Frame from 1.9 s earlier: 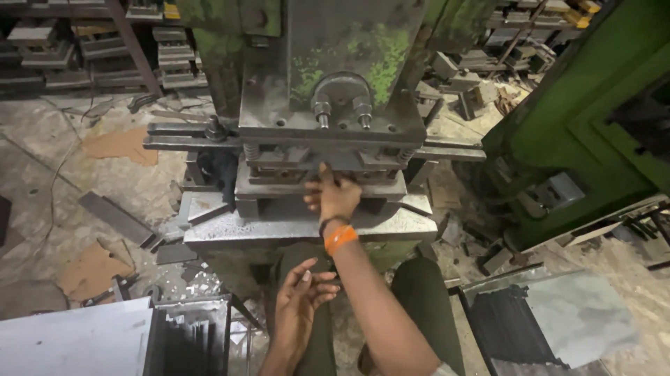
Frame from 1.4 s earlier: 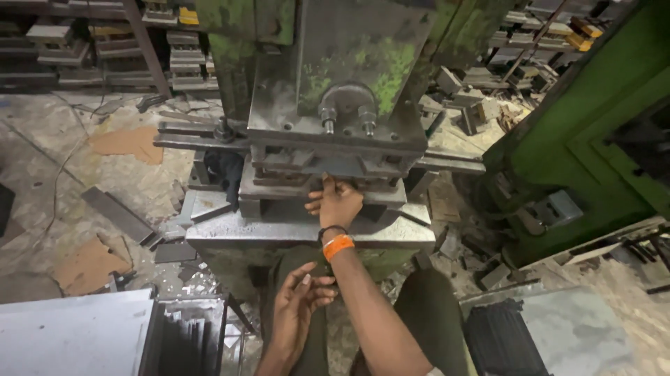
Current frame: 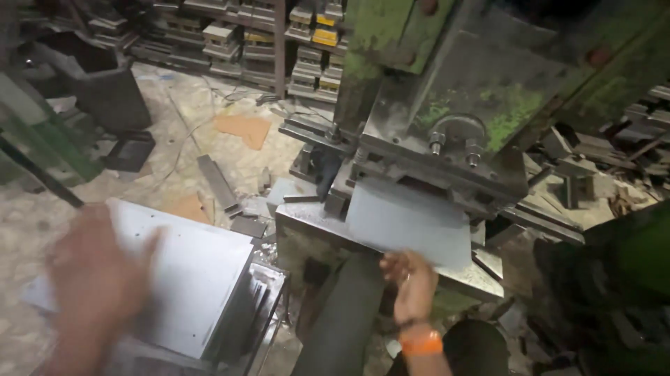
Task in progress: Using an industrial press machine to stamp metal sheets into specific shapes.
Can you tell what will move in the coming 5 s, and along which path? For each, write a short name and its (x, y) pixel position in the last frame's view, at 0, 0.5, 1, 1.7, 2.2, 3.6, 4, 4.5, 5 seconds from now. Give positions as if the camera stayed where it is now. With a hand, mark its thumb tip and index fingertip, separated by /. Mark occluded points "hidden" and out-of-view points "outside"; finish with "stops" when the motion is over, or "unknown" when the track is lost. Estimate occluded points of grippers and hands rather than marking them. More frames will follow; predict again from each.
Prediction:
grey metal sheet: (408, 222) (378, 260) (377, 255) (377, 255) (377, 255) (377, 255) (377, 255) hidden hidden
grey metal sheet: (157, 274) (289, 257) (412, 242) (414, 199) (425, 195) hidden (414, 210) (390, 261) (386, 263)
grey metal sheet: hidden (165, 265) (165, 265) (165, 265) (165, 265) (165, 265) (165, 265) (129, 276) (318, 267)
right hand: (413, 250)/(406, 252) (381, 284)/(378, 291) (413, 284)/(405, 277) (423, 203)/(410, 209) (432, 197)/(423, 205) (422, 202)/(415, 207) (421, 227)/(413, 228) (391, 284)/(377, 302) (376, 302)/(370, 303)

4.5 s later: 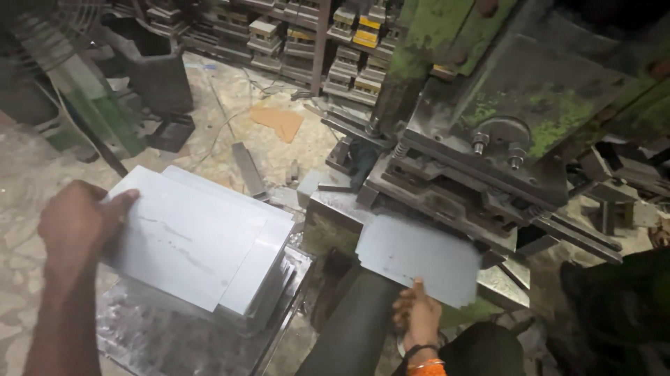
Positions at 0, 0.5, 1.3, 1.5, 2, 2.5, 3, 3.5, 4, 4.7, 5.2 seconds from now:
grey metal sheet: (180, 238) (355, 251) (446, 215) (455, 200) (458, 195) (459, 196) (456, 199) (454, 202) (418, 265) (426, 271) (426, 271)
grey metal sheet: (256, 240) (256, 240) (256, 240) (256, 240) (256, 240) (256, 240) (256, 240) (256, 240) (256, 240) (213, 237) (186, 214)
left hand: (128, 199)/(100, 205) (258, 179)/(255, 177) (390, 203)/(398, 216) (393, 213)/(398, 218) (394, 225)/(397, 226) (397, 229)/(400, 231) (396, 230)/(399, 232) (392, 225)/(397, 226) (389, 218)/(394, 219) (155, 204)/(136, 220) (123, 180)/(107, 161)
right hand: (420, 279)/(404, 295) (403, 295)/(397, 296) (446, 228)/(442, 233) (449, 200)/(436, 203) (451, 201)/(444, 209) (448, 204)/(441, 211) (445, 199)/(438, 207) (454, 212)/(451, 212) (416, 294)/(406, 301) (253, 311)/(252, 265) (262, 316)/(261, 265)

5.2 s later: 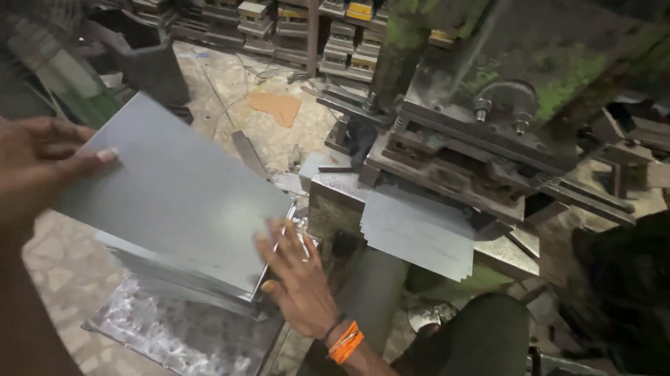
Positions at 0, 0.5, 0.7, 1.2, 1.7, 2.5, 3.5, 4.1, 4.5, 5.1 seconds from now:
grey metal sheet: (178, 193) (433, 217) (438, 195) (452, 169) (458, 167) hidden (410, 232) (406, 240) stops
grey metal sheet: hidden (229, 209) (229, 209) (229, 209) (229, 209) (229, 209) (193, 180) (446, 202) (454, 167) (463, 163)
left hand: (108, 157)/(90, 140) (379, 195)/(374, 188) (378, 175)/(379, 180) (386, 203)/(393, 203) (386, 208)/(391, 207) (388, 203)/(393, 204) (116, 143)/(118, 148) (386, 179)/(390, 180) (388, 190)/(394, 190) (396, 203)/(400, 202)
right hand: (259, 284)/(255, 237) (434, 252)/(431, 267) (441, 213)/(440, 223) (452, 172)/(443, 174) (455, 176)/(441, 183) (442, 183)/(441, 181) (391, 242)/(392, 236) (438, 233)/(434, 237) (439, 170)/(429, 174) (445, 175)/(440, 183)

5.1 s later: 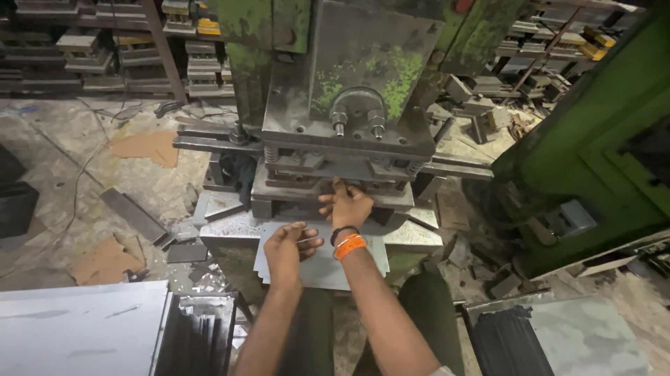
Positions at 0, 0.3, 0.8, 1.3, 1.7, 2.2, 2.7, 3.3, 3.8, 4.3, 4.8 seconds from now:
grey metal sheet: (345, 167) (341, 169) (341, 175) (340, 181) (329, 254) (306, 268) stops
grey metal sheet: (73, 332) (73, 332) (73, 332) (73, 332) (73, 332) (98, 335) (91, 334) (39, 311) (40, 344) (146, 263) (332, 216)
left hand: (298, 228)/(303, 224) (298, 227)/(302, 226) (300, 225)/(304, 223) (278, 222)/(284, 220) (252, 227)/(262, 219) outside outside outside outside outside (263, 211)/(272, 219)
right hand: (335, 182)/(334, 191) (333, 184)/(330, 191) (334, 183)/(332, 192) (340, 190)/(334, 195) (326, 280)/(327, 310) (146, 350)/(175, 293) (124, 346)/(179, 277) (151, 306)/(151, 320) (123, 311)/(134, 322) (227, 352)/(220, 335) (341, 255)/(349, 264)

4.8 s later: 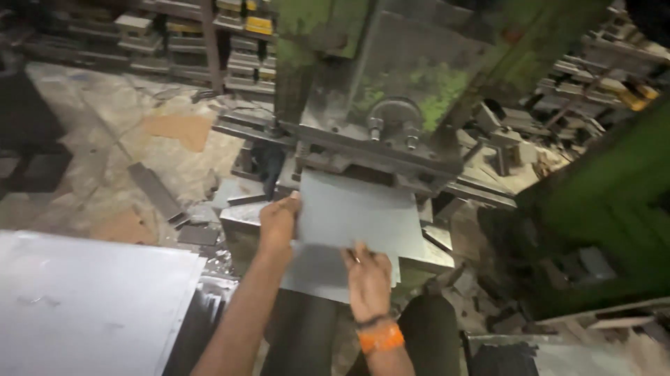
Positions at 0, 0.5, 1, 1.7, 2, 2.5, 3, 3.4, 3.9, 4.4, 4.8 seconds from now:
grey metal sheet: (358, 215) (368, 172) (369, 169) (351, 205) (342, 221) (328, 249) (329, 262) stops
grey metal sheet: (92, 308) (92, 308) (92, 308) (92, 308) (92, 308) (51, 291) (363, 213) (367, 171) (373, 172) (370, 171) (366, 172)
left hand: (295, 199)/(302, 208) (309, 237)/(321, 237) (319, 240)/(329, 240) (312, 231)/(325, 232) (172, 234)/(138, 219) outside (304, 194)/(305, 204) (301, 211)/(310, 217) (316, 224)/(321, 225) stops
right hand: (365, 254)/(371, 264) (364, 171)/(358, 179) (364, 177)/(356, 187) (360, 183)/(355, 188) (367, 187)/(365, 188) (337, 274)/(335, 305) (360, 251)/(355, 256) (355, 181)/(350, 179) (356, 180)/(353, 191) stops

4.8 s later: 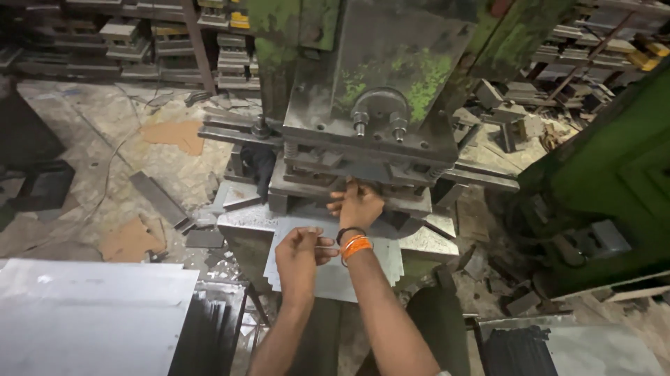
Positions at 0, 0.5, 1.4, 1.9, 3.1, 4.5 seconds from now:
grey metal sheet: (362, 170) (350, 200) (326, 260) stops
grey metal sheet: (89, 321) (89, 321) (28, 336) (277, 243) (365, 169) hidden
left hand: (312, 232)/(321, 234) (307, 221)/(319, 225) outside (189, 253)/(204, 255) (318, 247)/(328, 244) (261, 239)/(277, 238)
right hand: (353, 184)/(348, 187) (350, 182)/(346, 185) (221, 334)/(223, 319) (361, 273)/(350, 262) (360, 177)/(359, 179) (350, 184)/(344, 191)

